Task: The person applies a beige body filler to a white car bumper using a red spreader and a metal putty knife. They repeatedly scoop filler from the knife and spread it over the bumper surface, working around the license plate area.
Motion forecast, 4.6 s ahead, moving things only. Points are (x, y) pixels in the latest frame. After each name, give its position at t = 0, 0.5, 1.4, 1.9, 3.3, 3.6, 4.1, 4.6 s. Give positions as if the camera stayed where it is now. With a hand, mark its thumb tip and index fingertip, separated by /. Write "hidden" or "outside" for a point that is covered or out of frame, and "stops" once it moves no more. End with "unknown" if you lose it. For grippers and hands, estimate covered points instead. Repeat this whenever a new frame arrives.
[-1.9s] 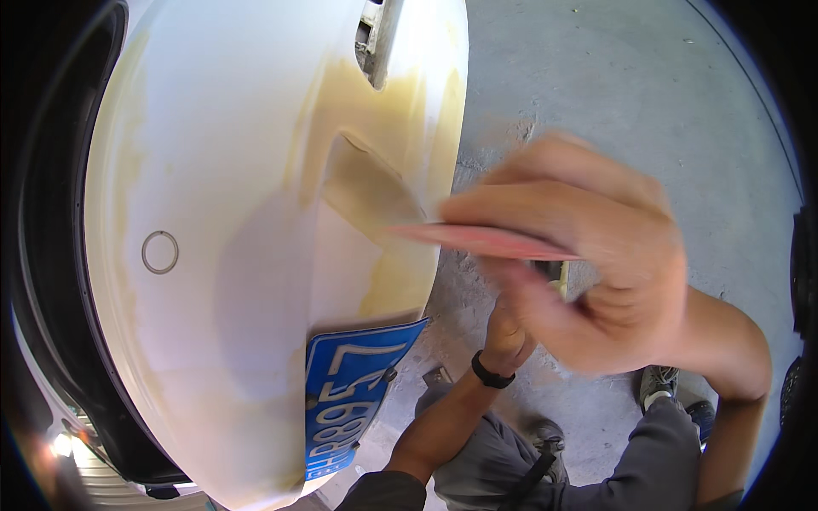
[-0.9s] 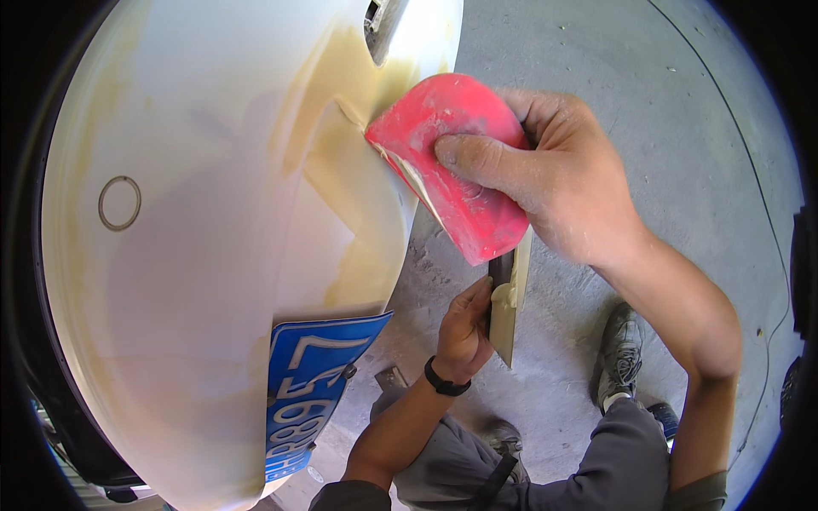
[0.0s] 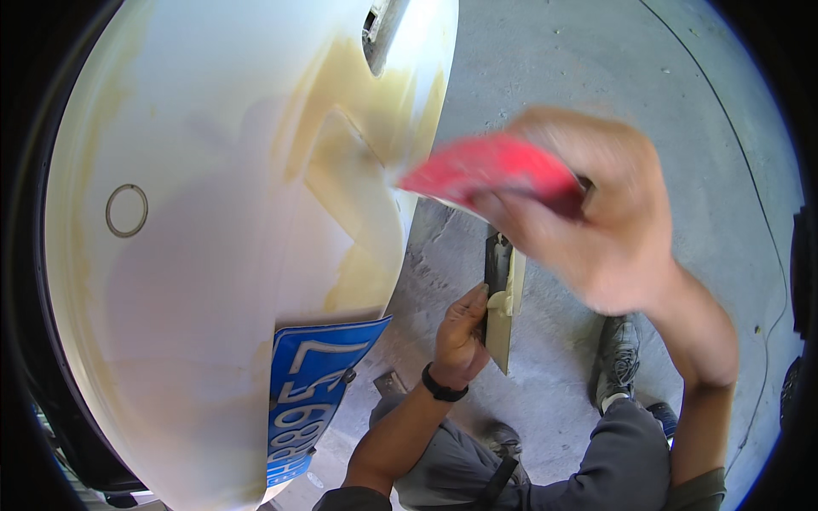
red plastic spreader: (492, 176) (555, 296) (443, 194) (451, 204) (593, 299) (609, 295) (603, 309) (618, 290)
metal putty knife with filler: (502, 296) (496, 277) (494, 294) (494, 294) (522, 248) (540, 254) (545, 254) (585, 300)
left hand: (473, 299)/(500, 285) (479, 280)/(500, 265) (465, 295)/(493, 277) (471, 291)/(491, 276) (498, 260)/(514, 258) (519, 266)/(527, 249) (524, 263)/(536, 251) (559, 294)/(578, 285)
right hand: (503, 206)/(469, 176) (572, 311)/(560, 287) (483, 202)/(439, 169) (491, 207)/(453, 189) (602, 311)/(595, 288) (612, 299)/(602, 280) (614, 319)/(601, 309) (627, 282)/(614, 260)

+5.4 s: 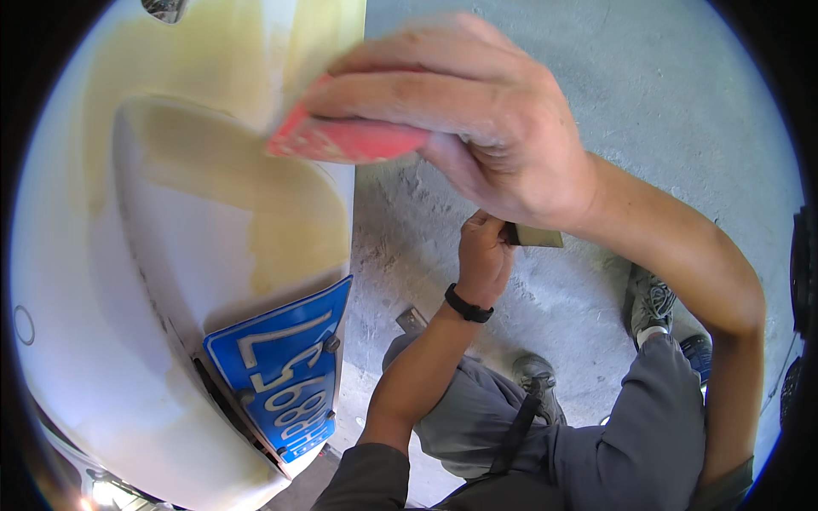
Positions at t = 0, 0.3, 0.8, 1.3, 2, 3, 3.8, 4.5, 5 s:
red plastic spreader: (343, 130) (359, 166) (493, 120) (601, 231) (698, 140) (421, 8) outside (302, 51) outside
metal putty knife with filler: (533, 235) (513, 256) (507, 211) (541, 194) (603, 185) (541, 324) (521, 338) (515, 342) (515, 346)
left hand: (499, 202)/(508, 212) (477, 230)/(479, 221) (481, 213)/(487, 200) (517, 221)/(511, 184) (593, 186)/(579, 163) (523, 367)/(521, 340) (498, 369)/(498, 348) (491, 374)/(492, 353) (494, 373)/(492, 357)
right hand: (430, 130)/(365, 107) (407, 178)/(356, 165) (522, 160)/(503, 116) (633, 252)/(610, 231) (722, 174)/(694, 128) (430, 9)/(409, 6) outside (340, 50)/(304, 15) outside

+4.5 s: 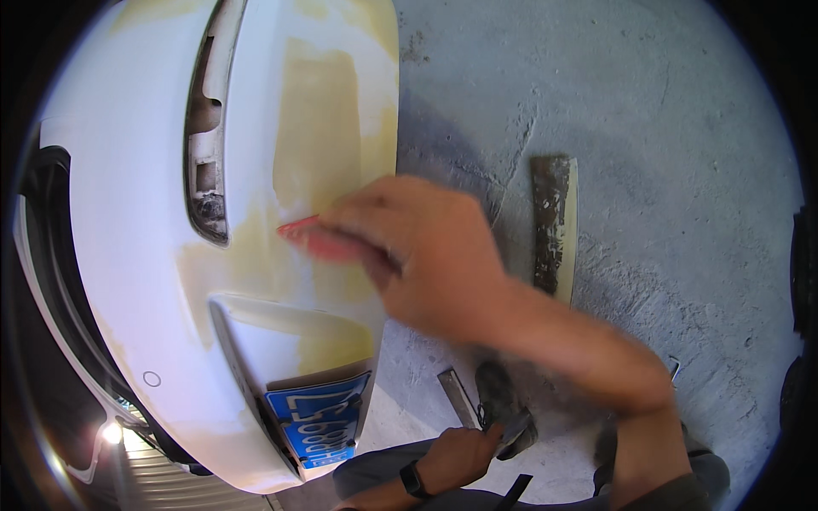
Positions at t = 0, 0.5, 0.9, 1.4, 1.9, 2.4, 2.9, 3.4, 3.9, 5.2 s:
red plastic spreader: (327, 239) (328, 72) (311, 277) (338, 8) (317, 156) (350, 290) (324, 28) (307, 304) (394, 38) (417, 91)
right hand: (359, 229)/(324, 206) (352, 81)/(323, 74) (352, 283)/(313, 255) (360, 15)/(338, 0) (353, 171)/(324, 145) (371, 298)/(338, 287) (335, 30)/(316, 21) (349, 301)/(310, 284) (419, 59)/(414, 46) (418, 113)/(407, 90)

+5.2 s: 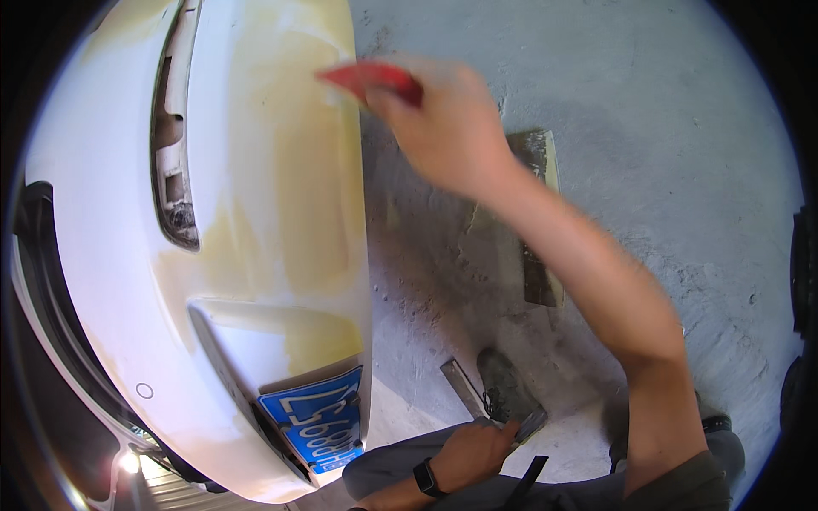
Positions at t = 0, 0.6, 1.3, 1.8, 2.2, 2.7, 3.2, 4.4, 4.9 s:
red plastic spreader: (371, 80) (320, 114) (335, 20) (310, 129) (320, 303) (388, 73) (350, 71) (368, 25) (345, 66)
right hand: (374, 102)/(361, 81) (341, 125)/(312, 112) (361, 33)/(341, 22) (335, 144)/(303, 134) (359, 298)/(319, 283) (395, 86)/(392, 71) (360, 81)/(335, 66) (376, 30)/(353, 15) (354, 76)/(324, 61)

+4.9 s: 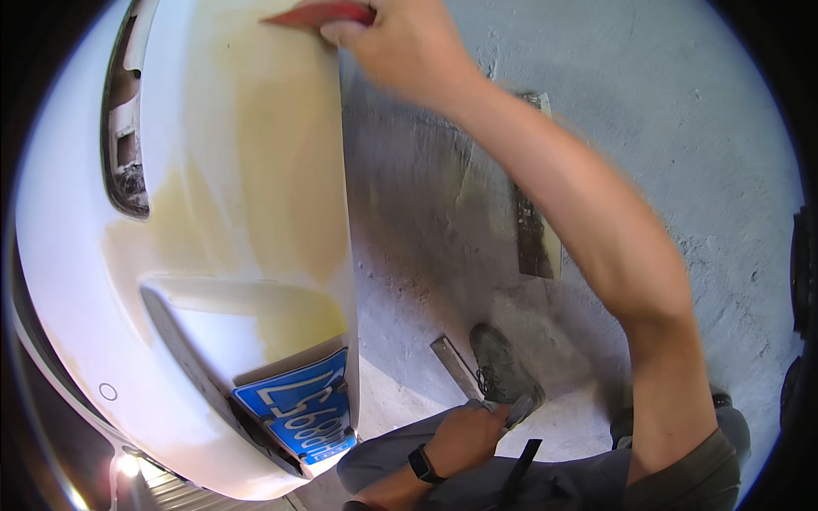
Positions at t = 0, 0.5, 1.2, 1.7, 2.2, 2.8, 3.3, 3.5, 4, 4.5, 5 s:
red plastic spreader: (320, 15) (326, 279) (372, 8) (336, 11) (342, 227) (363, 315) outside outside (331, 11) (334, 202) (374, 299)
right hand: (329, 25)/(296, 12) (353, 281)/(317, 267) (384, 18)/(370, 3) (343, 18)/(313, 4) (365, 228)/(329, 219) (371, 328)/(353, 319) outside outside (346, 21)/(319, 6) (355, 214)/(324, 190) (392, 298)/(357, 293)

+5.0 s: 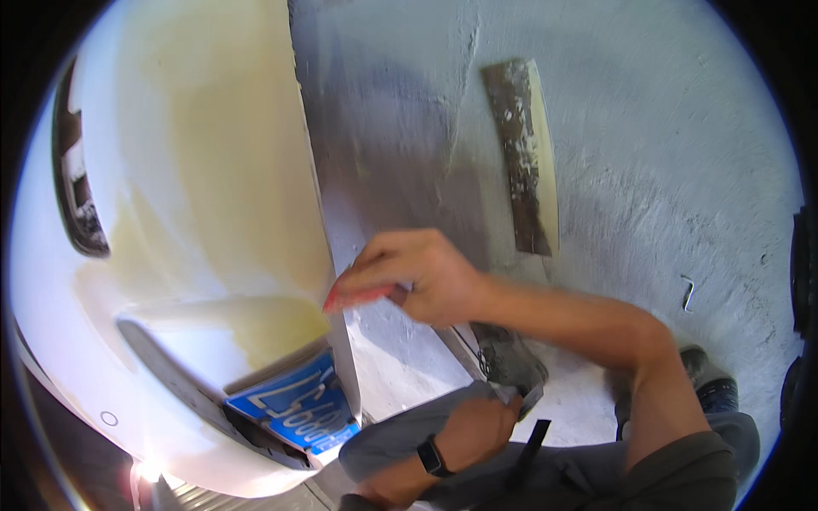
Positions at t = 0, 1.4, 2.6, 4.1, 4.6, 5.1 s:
red plastic spreader: (358, 294) (278, 119) (359, 326) hidden hidden hidden
metal putty knife with filler: (528, 400) (523, 399) (531, 400) (765, 392) (763, 384) (765, 398)
left hand: (502, 421)/(511, 401) (504, 418)/(505, 400) (503, 425)/(508, 411) (722, 371)/(764, 360) (704, 379)/(765, 354) (708, 388)/(759, 372)
right hand: (378, 291)/(338, 291) (321, 123)/(256, 118) (380, 309)/(345, 316) unknown

